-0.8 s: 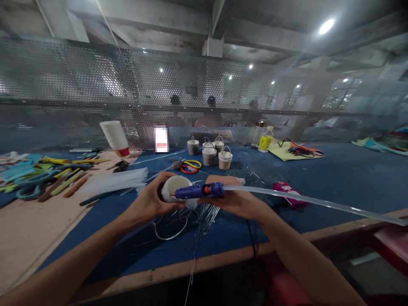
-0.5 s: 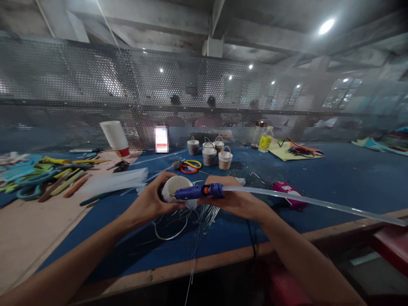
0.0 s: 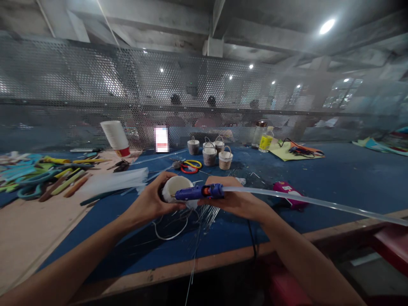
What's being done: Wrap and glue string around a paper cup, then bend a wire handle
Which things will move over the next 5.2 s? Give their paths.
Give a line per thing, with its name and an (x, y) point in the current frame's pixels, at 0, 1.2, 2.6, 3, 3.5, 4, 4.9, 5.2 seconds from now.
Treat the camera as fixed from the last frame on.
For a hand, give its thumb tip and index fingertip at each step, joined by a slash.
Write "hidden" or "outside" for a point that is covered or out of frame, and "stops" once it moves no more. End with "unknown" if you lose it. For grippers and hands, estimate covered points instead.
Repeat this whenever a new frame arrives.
string-wrapped paper cup: (177, 189) (167, 183) (158, 189) (158, 190) (160, 192) stops
blue hot glue gun: (203, 192) (211, 172) (193, 190) (192, 191) (192, 193) stops
white mesh ribbon strip: (191, 205) (184, 198) (180, 204) (180, 204) (180, 207) stops
left hand: (185, 204)/(180, 180) (174, 195)/(172, 173) (165, 200)/(161, 178) (166, 202)/(161, 179) (167, 206)/(164, 181) stops
right hand: (200, 204)/(207, 200) (200, 185)/(204, 184) (189, 200)/(199, 196) (189, 200)/(200, 197) (189, 204)/(200, 199) stops

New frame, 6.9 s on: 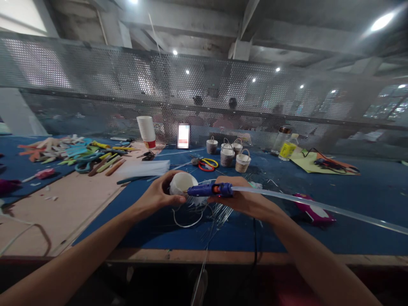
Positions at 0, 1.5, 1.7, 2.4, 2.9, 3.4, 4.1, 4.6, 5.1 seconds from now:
string-wrapped paper cup: (182, 184) (196, 180) (198, 179) (197, 179) (195, 176) (191, 175) stops
blue hot glue gun: (212, 190) (225, 168) (225, 168) (224, 169) (222, 169) (230, 165) (235, 160) stops
white mesh ribbon strip: (198, 201) (207, 196) (209, 195) (207, 195) (204, 192) (201, 189) (193, 188) (191, 193) (189, 194)
gray-white string: (187, 225) (187, 225) (187, 225) (187, 225) (187, 225) (187, 225) (185, 229) (182, 238) (179, 237)
left hand: (187, 199)/(186, 177) (199, 183)/(198, 167) (200, 183)/(199, 167) (203, 193)/(200, 171) (202, 191)/(196, 167) (193, 181)/(196, 169) (182, 175)/(193, 169) (180, 174)/(194, 169) (180, 172)/(192, 171)
right hand: (209, 200)/(218, 197) (208, 186)/(214, 185) (209, 183)/(215, 183) (209, 182)/(215, 182) (207, 185)/(214, 185) (214, 176)/(216, 176) (220, 171)/(222, 173) stops

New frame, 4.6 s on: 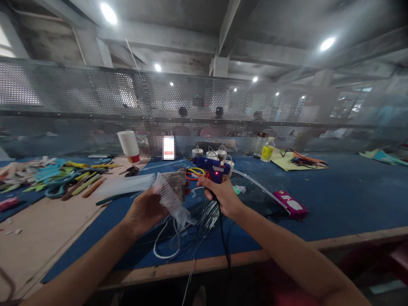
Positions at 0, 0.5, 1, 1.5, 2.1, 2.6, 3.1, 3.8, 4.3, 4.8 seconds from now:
string-wrapped paper cup: (172, 188) (171, 188) (176, 186) (176, 185) (165, 188) (104, 239) (78, 297) (145, 192) (163, 174) (161, 178)
blue hot glue gun: (213, 167) (213, 167) (207, 172) (204, 176) (197, 173) (177, 196) outside (165, 182) (188, 164) (185, 170)
white mesh ribbon strip: (174, 204) (172, 205) (190, 209) (183, 207) (172, 213) (109, 267) outside (137, 235) (164, 206) (163, 205)
gray-white string: (166, 251) (165, 251) (171, 245) (171, 239) (163, 243) (133, 268) (143, 259) (153, 250) (154, 244) (154, 244)
left hand: (162, 187)/(176, 180) (162, 184)/(175, 183) (184, 196)/(172, 176) (186, 196)/(171, 175) (171, 202)/(163, 176) (108, 266)/(95, 213) outside/(57, 274) (154, 207)/(144, 178) (169, 186)/(169, 166) (166, 186)/(166, 170)
right hand: (201, 177)/(203, 180) (201, 178)/(203, 180) (192, 187)/(196, 187) (188, 192)/(194, 188) (178, 190)/(188, 190) (146, 221)/(166, 218) outside (135, 201)/(151, 187) (170, 175)/(178, 175) (171, 180)/(178, 181)

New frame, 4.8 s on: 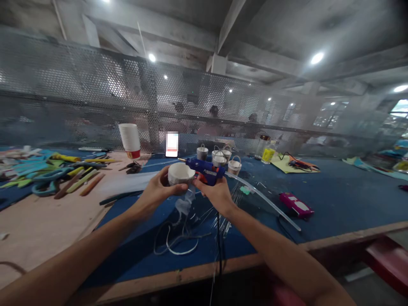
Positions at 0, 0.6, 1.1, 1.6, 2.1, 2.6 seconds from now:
string-wrapped paper cup: (180, 177) (169, 169) stops
white mesh ribbon strip: (184, 205) (189, 198) stops
left hand: (189, 185)/(183, 168) (179, 179)/(167, 158) stops
right hand: (193, 179)/(198, 180) (200, 177)/(200, 178) (198, 180)/(202, 179) (200, 180)/(206, 183) stops

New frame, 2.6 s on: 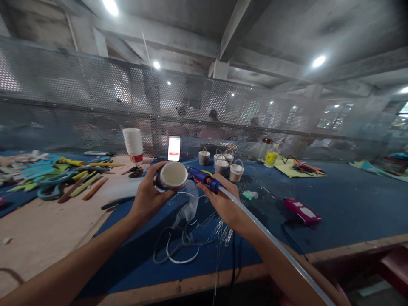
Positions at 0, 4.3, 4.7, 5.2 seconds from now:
left hand: (182, 186)/(170, 165) (177, 180)/(170, 162) (175, 180)/(175, 165) (174, 182)/(180, 168)

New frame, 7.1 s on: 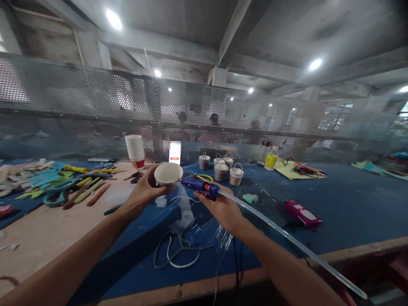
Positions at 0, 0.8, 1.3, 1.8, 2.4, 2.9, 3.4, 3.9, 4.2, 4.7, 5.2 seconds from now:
string-wrapped paper cup: (168, 177) (170, 177) (172, 179) (171, 179) (178, 188) (180, 191) (183, 194) stops
blue hot glue gun: (201, 187) (201, 185) (202, 186) (216, 173) (214, 177) (217, 174) (217, 175) (216, 175) (217, 175) (218, 174) (212, 177)
white mesh ribbon strip: (185, 208) (184, 209) (185, 209) (189, 208) (190, 215) (195, 216) stops
left hand: (177, 186)/(169, 166) (174, 186)/(171, 164) (173, 186)/(173, 167) (180, 185)/(169, 169) (184, 191)/(179, 179) (179, 192)/(186, 182) (179, 191)/(189, 184) (178, 188)/(191, 187) (181, 193)/(191, 188) (184, 198)/(189, 190) (190, 198)/(190, 190)
right hand: (197, 194)/(199, 189) (199, 192)/(204, 193) (200, 191)/(206, 192) (203, 180)/(204, 185) (198, 187)/(203, 189) (201, 185)/(206, 185) (201, 185)/(205, 185) (199, 185)/(206, 186) (201, 184)/(206, 185) (202, 182)/(207, 185) (197, 187)/(203, 190)

